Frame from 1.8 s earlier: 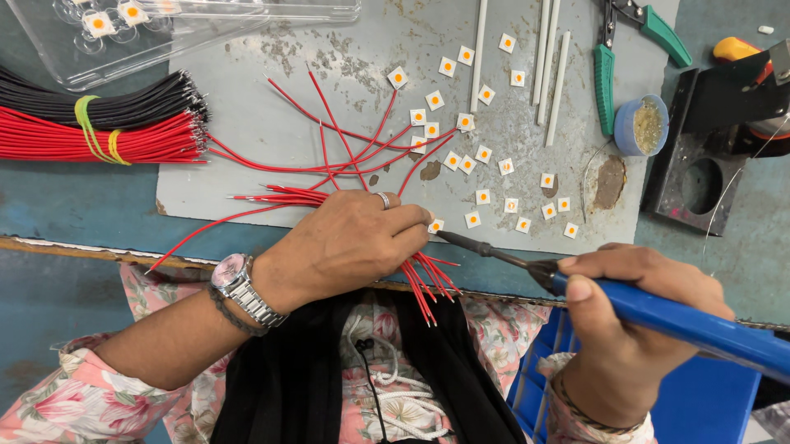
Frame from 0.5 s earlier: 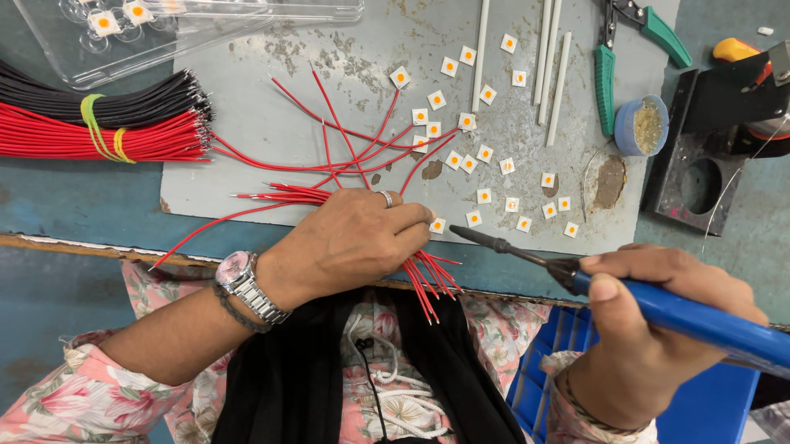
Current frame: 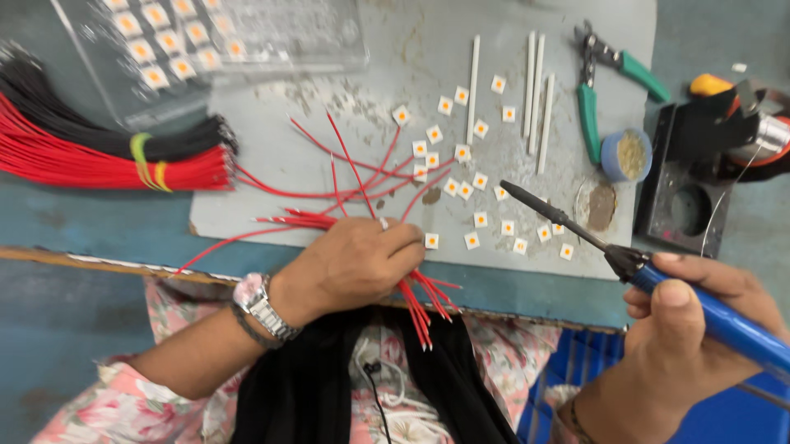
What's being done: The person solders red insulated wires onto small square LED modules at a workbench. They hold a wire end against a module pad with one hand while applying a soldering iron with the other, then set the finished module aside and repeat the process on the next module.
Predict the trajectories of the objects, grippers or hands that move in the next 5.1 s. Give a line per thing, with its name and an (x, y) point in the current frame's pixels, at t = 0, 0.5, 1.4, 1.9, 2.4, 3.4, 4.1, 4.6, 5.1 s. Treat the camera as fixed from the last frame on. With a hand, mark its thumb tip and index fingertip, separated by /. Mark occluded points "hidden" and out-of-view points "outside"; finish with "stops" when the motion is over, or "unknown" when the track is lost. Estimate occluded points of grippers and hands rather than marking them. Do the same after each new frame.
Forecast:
blue soldering iron: (654, 280) (677, 283) (641, 269) (549, 244) (511, 224) (487, 232) (662, 309) (597, 318) (593, 318)
small bunch of red wires: (364, 249) (192, 228) (319, 252) (361, 250) (369, 267) (383, 268) (385, 260) stops
square white LED module: (472, 241) (472, 241) (472, 241) (472, 241) (472, 241) (453, 250) stops
left hand: (408, 266)/(409, 253) (289, 162)/(274, 169) (365, 284)/(383, 257) (418, 262)/(415, 256) (426, 267)/(431, 257) (416, 281)/(426, 267) (423, 263)/(429, 258) stops
right hand: (679, 283)/(700, 280) (708, 304)/(696, 289) (669, 305)/(656, 284) (527, 270)/(539, 252) (479, 254)/(498, 235) (455, 259)/(478, 244) (687, 333)/(698, 300) (578, 302)/(594, 298) (552, 294)/(567, 295)

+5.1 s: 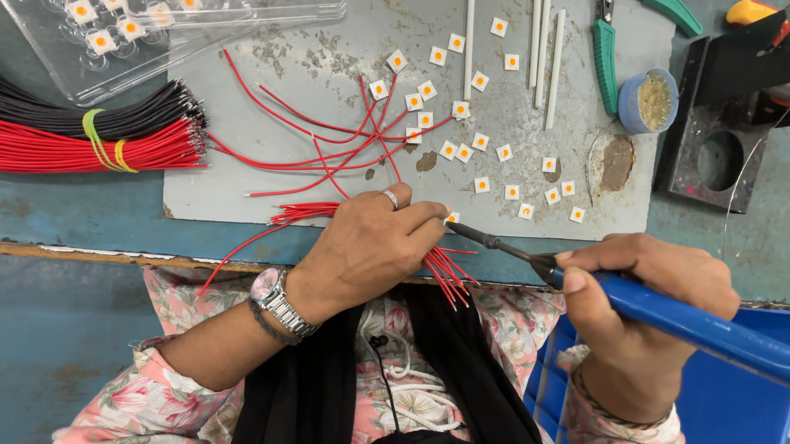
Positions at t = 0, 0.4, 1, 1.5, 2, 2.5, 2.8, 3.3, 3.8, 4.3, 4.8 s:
blue soldering iron: (605, 287) (665, 272) (766, 283) (757, 258) (771, 244) (776, 237) (787, 244) (660, 264) (625, 256) (635, 262) (622, 254)
small bunch of red wires: (380, 231) (379, 229) (354, 230) (357, 232) (356, 234) (357, 232) (358, 233) (375, 228) stops
left hand: (423, 237)/(430, 227) (423, 237)/(430, 227) (397, 256)/(417, 229) (416, 246)/(418, 226) (419, 251)/(416, 234) (421, 247)/(413, 235) (422, 248)/(416, 232) (421, 241)/(425, 231) (422, 240)/(424, 232) (425, 242)/(430, 229) (424, 235)/(429, 226)
right hand: (560, 263)/(577, 262) (695, 270)/(696, 275) (771, 266)/(760, 264) (754, 234)/(743, 230) (772, 220)/(758, 219) (776, 211)/(760, 211) (789, 221)/(775, 223) (660, 253)/(648, 251) (607, 235)/(605, 237) (620, 239)/(617, 240) (605, 229)/(608, 224)

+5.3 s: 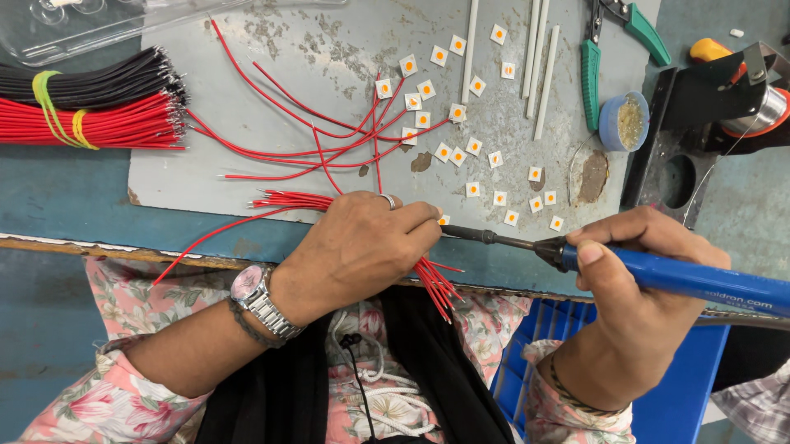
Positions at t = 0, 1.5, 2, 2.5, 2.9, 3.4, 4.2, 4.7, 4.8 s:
blue soldering iron: (602, 263) (527, 329) (622, 357) (603, 305) (599, 304) (600, 300) (598, 295) (614, 288) (615, 289)
small bunch of red wires: (364, 224) (345, 233) (364, 230) (368, 227) stops
right hand: (587, 240)/(588, 232) (499, 335)/(518, 333) (659, 395)/(642, 363) (582, 285)/(590, 278) (574, 282)/(584, 277) (575, 279)/(586, 272) (568, 272)/(579, 259) (603, 267)/(622, 264) (600, 270)/(629, 265)

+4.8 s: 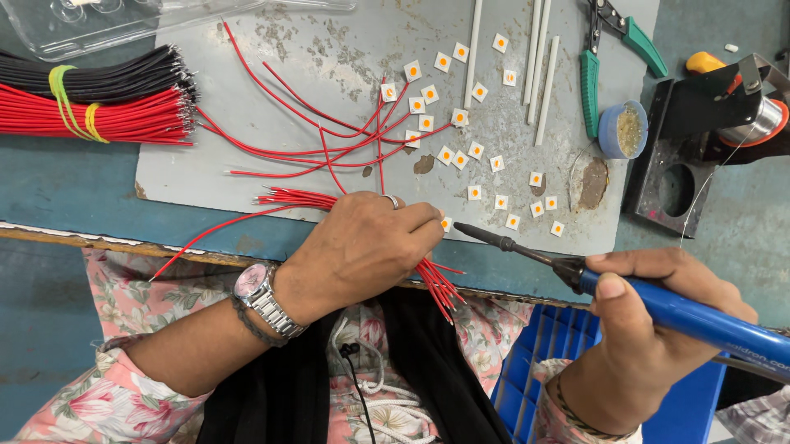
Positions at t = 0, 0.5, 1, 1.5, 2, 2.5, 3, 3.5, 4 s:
blue soldering iron: (617, 291) (629, 198) (492, 176) (529, 181) (559, 221) (574, 229) (537, 211) (516, 200) (482, 198)
small bunch of red wires: (370, 224) (372, 226) (329, 197) (332, 209) (313, 199) (346, 213) (352, 223) (352, 223) (331, 214)
square white LED module: (446, 224) (446, 224) (418, 164) (418, 165) (388, 131) (401, 164) stops
square white LED module: (474, 192) (474, 192) (444, 191) (445, 213) (445, 213) (445, 213) (445, 213) (445, 213) (441, 220)
single red wire: hidden hidden hidden (314, 127) (280, 120) (302, 139) stops
left hand: (415, 239)/(418, 233) (420, 240)/(423, 225) (389, 191)/(381, 167) (391, 202)/(391, 173) (366, 166)/(357, 162) (408, 225)/(421, 193) (413, 241)/(419, 217) (417, 243)/(422, 228) (391, 251)/(389, 232)
right hand: (603, 271)/(631, 267) (620, 213)/(626, 184) (462, 202)/(474, 182) (473, 207)/(509, 198) (555, 262)/(574, 217) (580, 266)/(593, 220) (500, 236)/(524, 223) (461, 232)/(502, 214) (442, 226)/(475, 209)

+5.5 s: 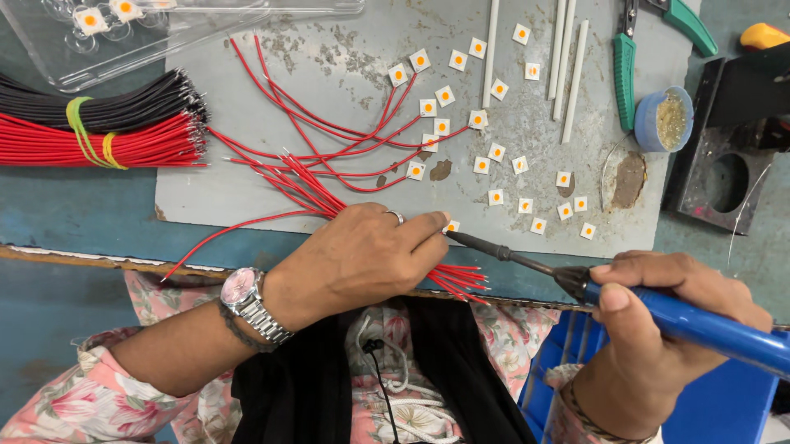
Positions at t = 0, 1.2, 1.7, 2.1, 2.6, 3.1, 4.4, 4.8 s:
blue soldering iron: (611, 298) (726, 301) (789, 308) (781, 299) (707, 310) (618, 289) (618, 295) (659, 285)
small bunch of red wires: (370, 234) (365, 234) (334, 229) (336, 229) (373, 235) stops
left hand: (417, 253)/(418, 244) (400, 258)/(411, 243) (386, 261)/(403, 238) (390, 259)/(409, 239) (414, 256)/(416, 245) (420, 254)/(418, 245) stops
right hand: (602, 284)/(675, 271) (770, 290)/(754, 289) outside/(780, 284) (789, 277)/(775, 278) (747, 307)/(735, 306) (604, 264)/(612, 263) (601, 273)/(621, 279) (693, 280)/(693, 289)

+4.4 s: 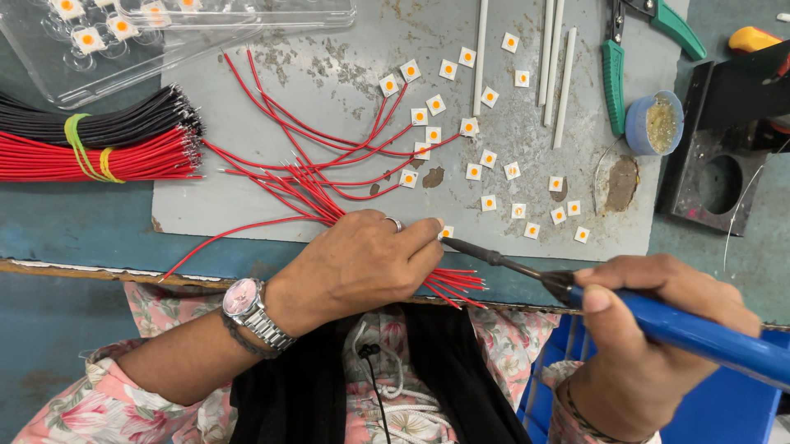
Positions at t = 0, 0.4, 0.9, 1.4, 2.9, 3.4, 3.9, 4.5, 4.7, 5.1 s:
blue soldering iron: (607, 301) (649, 291) (612, 190) (526, 185) (519, 209) (515, 206) (507, 209) (505, 208) (500, 211) (569, 228)
small bunch of red wires: (368, 243) (364, 242) (362, 242) (342, 203) (340, 215) (351, 218) (344, 221) (342, 224) (350, 231) (355, 238)
square white LED module: (446, 232) (446, 232) (446, 232) (462, 206) (446, 235) stops
left hand: (413, 260)/(412, 252) (413, 259)/(414, 250) (409, 259)/(413, 248) (413, 214)/(417, 187) (414, 246)/(409, 232) (420, 238)/(419, 220) (410, 252)/(412, 241) (407, 259)/(415, 242) (411, 264)/(413, 252) (405, 258)/(406, 250)
right hand: (590, 280)/(611, 285) (681, 286)/(683, 294) (577, 201)/(588, 180) (476, 228)/(503, 208) (457, 240)/(502, 224) (452, 240)/(495, 223) (445, 245)/(488, 225) (448, 245)/(489, 228) (446, 245)/(484, 232) (517, 253)/(553, 242)

